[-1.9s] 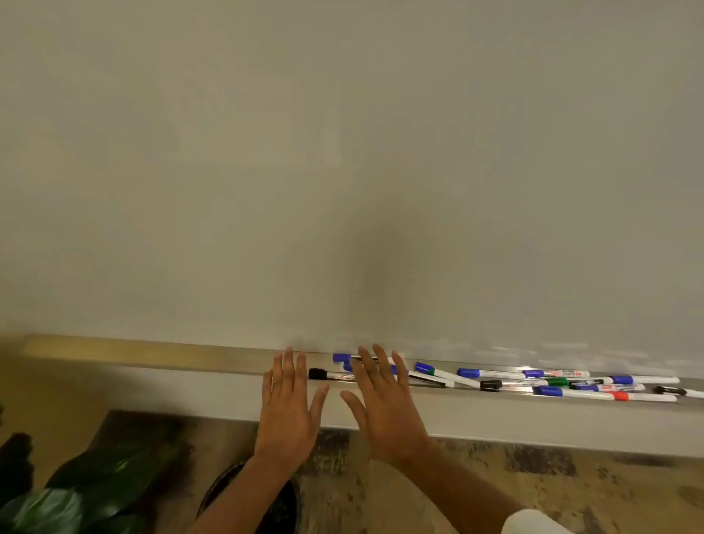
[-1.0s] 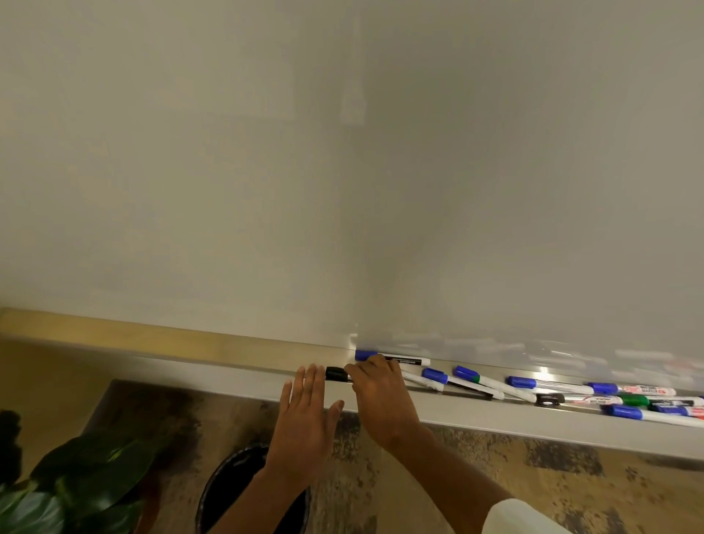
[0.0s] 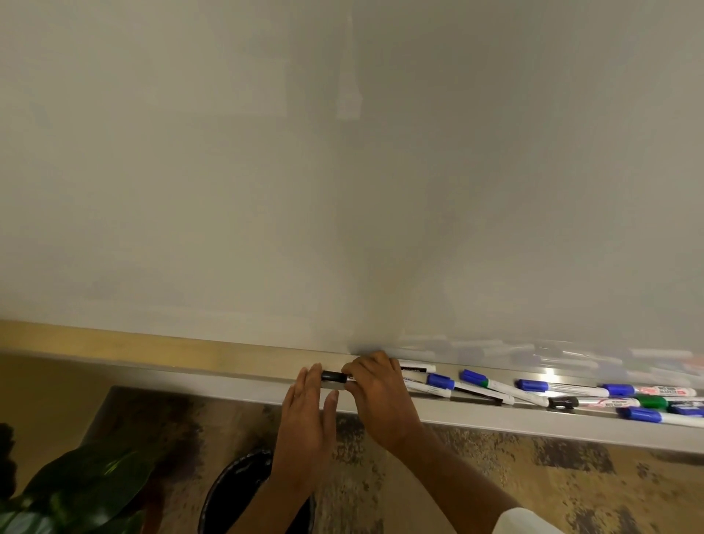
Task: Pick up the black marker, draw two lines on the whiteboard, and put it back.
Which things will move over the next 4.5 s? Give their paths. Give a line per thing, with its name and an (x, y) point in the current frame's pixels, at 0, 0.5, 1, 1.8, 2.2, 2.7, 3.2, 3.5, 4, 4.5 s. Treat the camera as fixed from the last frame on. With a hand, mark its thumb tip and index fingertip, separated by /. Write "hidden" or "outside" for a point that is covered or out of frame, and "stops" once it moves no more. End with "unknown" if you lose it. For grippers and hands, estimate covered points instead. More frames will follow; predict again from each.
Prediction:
black whiteboard marker: (350, 379) (364, 354) (485, 384) hidden hidden hidden hidden hidden hidden hidden
black marker cap: (333, 377) (336, 337) (457, 290) hidden hidden hidden hidden hidden hidden hidden
left hand: (337, 389)/(316, 365) (332, 345)/(346, 331) (425, 273)/(474, 270) unknown
right hand: (345, 395)/(344, 378) (349, 350)/(343, 331) (465, 312)/(416, 342) unknown

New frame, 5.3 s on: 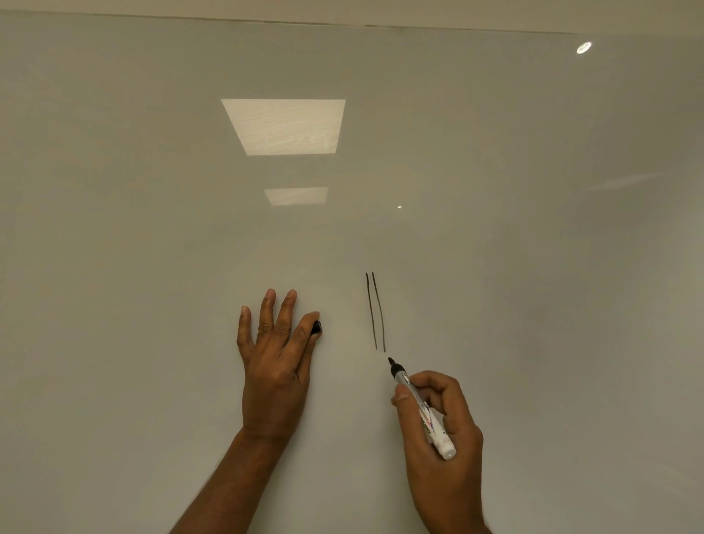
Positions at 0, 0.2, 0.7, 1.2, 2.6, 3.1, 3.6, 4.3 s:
black whiteboard marker: (424, 410) (411, 432) (369, 509) (358, 527) outside outside outside outside
black marker cap: (316, 327) (310, 343) (274, 397) (302, 442) outside outside outside outside
left hand: (313, 332)/(308, 311) (310, 351)/(306, 326) (277, 404)/(294, 391) (290, 438)/(311, 408) outside outside outside outside
right hand: (401, 395)/(408, 386) (384, 429)/(390, 405) (360, 511)/(350, 455) (354, 532)/(335, 481) outside outside outside outside

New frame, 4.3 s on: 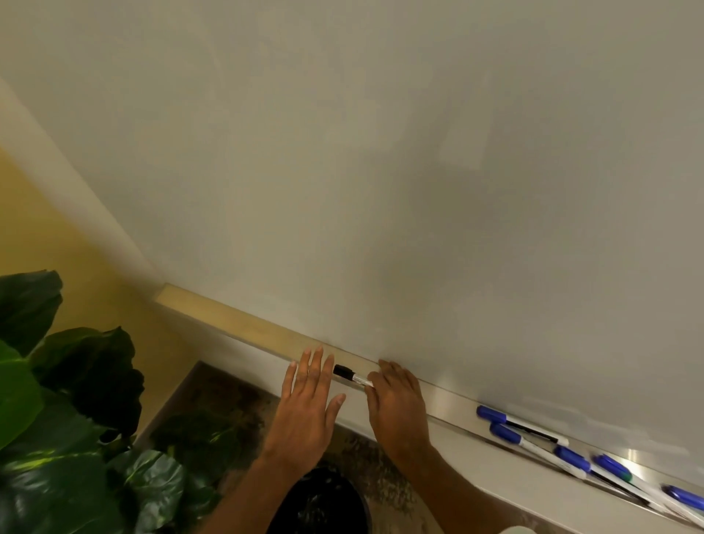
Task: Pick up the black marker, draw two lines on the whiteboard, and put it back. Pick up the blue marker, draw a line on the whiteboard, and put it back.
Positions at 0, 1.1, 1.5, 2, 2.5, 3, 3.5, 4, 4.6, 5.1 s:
black whiteboard marker: (362, 382) (376, 389) (376, 389) (376, 389) (376, 389) (376, 389) (376, 389) hidden hidden hidden
blue marker with white barrel: (538, 451) (538, 451) (538, 451) (538, 451) (523, 438) (630, 428) outside hidden hidden hidden
blue marker cap: (505, 433) (505, 433) (505, 433) (505, 433) (501, 427) (587, 399) outside hidden hidden hidden
left hand: (341, 395)/(329, 357) (386, 398)/(372, 354) (469, 434)/(450, 383) (521, 460)/(498, 408) (525, 450)/(499, 398) (586, 406)/(555, 366) outside unknown
right hand: (370, 394)/(372, 383) (442, 420)/(435, 409) (537, 452)/(517, 443) (526, 478)/(529, 453) (518, 480)/(520, 443) (651, 432)/(611, 408) outside unknown

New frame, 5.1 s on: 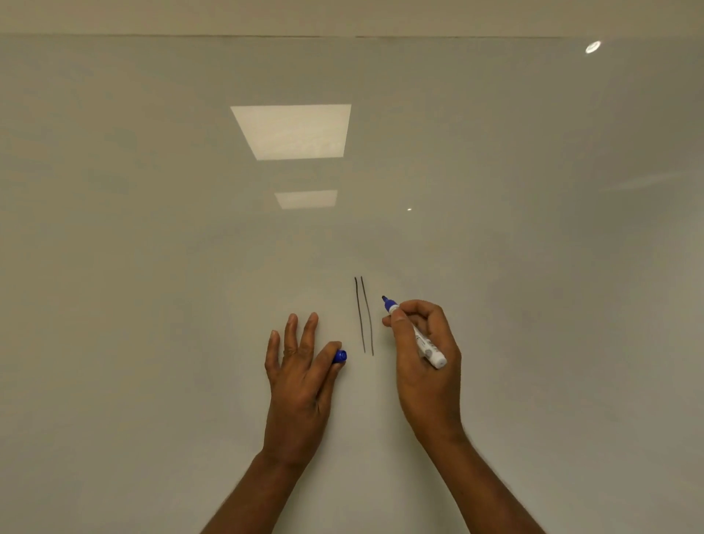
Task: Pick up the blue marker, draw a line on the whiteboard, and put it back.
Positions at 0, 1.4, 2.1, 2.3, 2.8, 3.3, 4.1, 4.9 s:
blue marker with white barrel: (416, 334) (414, 326) (422, 422) (396, 436) (347, 466) (320, 492) outside outside
blue marker cap: (340, 356) (341, 357) (321, 360) (295, 365) (299, 412) (272, 456) outside outside
left hand: (337, 363)/(336, 336) (338, 362)/(333, 338) (325, 365)/(320, 336) (297, 365)/(306, 352) (287, 411)/(307, 385) (263, 449)/(284, 423) outside outside
right hand: (400, 314)/(399, 313) (397, 314)/(398, 306) (394, 419)/(397, 401) (384, 435)/(374, 404) (332, 471)/(322, 437) (304, 493)/(293, 469) outside outside

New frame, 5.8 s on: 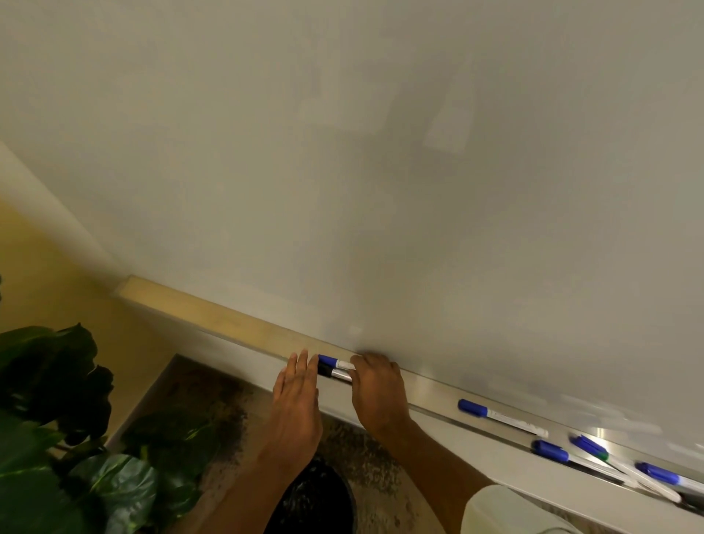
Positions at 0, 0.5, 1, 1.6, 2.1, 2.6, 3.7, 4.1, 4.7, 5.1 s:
blue marker with black label: (503, 418) (503, 418) (503, 418) (488, 416) (526, 402) outside hidden hidden hidden hidden
blue marker cap: (473, 407) (473, 407) (473, 407) (465, 409) (493, 380) outside hidden hidden hidden hidden
left hand: (311, 391)/(311, 356) (353, 392)/(338, 355) (441, 424)/(415, 372) (485, 440)/(456, 386) (495, 394)/(474, 360) outside unknown
right hand: (350, 378)/(350, 360) (390, 392)/(388, 382) (485, 435)/(485, 412) (487, 452)/(488, 418) (543, 410)/(523, 388) outside unknown

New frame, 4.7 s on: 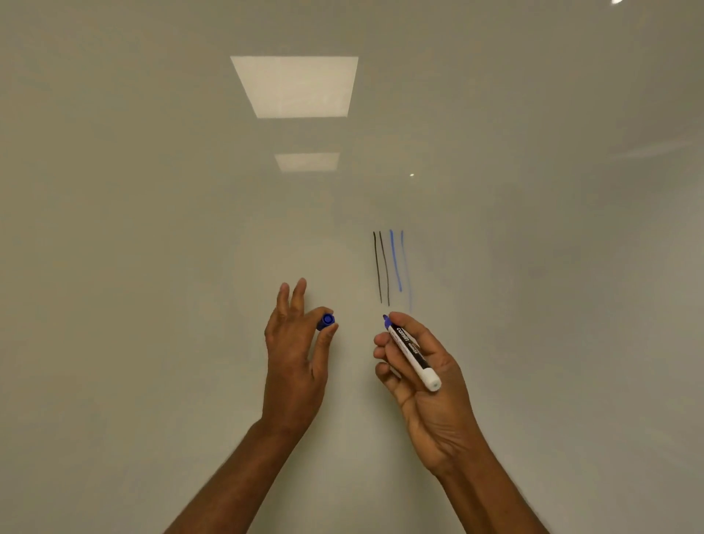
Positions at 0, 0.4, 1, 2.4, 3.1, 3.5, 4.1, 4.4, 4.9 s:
blue marker with black label: (412, 353) (406, 307) (389, 270) (404, 341) (340, 400) (326, 414) (256, 470) outside outside
blue marker cap: (326, 320) (340, 301) (347, 303) (342, 301) (287, 338) (290, 374) (220, 436) (174, 519) outside
left hand: (332, 326)/(329, 312) (341, 303)/(340, 284) (347, 307)/(343, 286) (343, 303)/(339, 285) (274, 332)/(294, 320) (275, 365)/(295, 351) (205, 429)/(230, 410) (152, 514)/(185, 502) outside
right hand: (389, 347)/(385, 320) (393, 284)/(387, 282) (373, 261)/(378, 250) (383, 331)/(388, 325) (326, 401)/(320, 371) (313, 413)/(305, 386) (241, 474)/(242, 459) outside outside

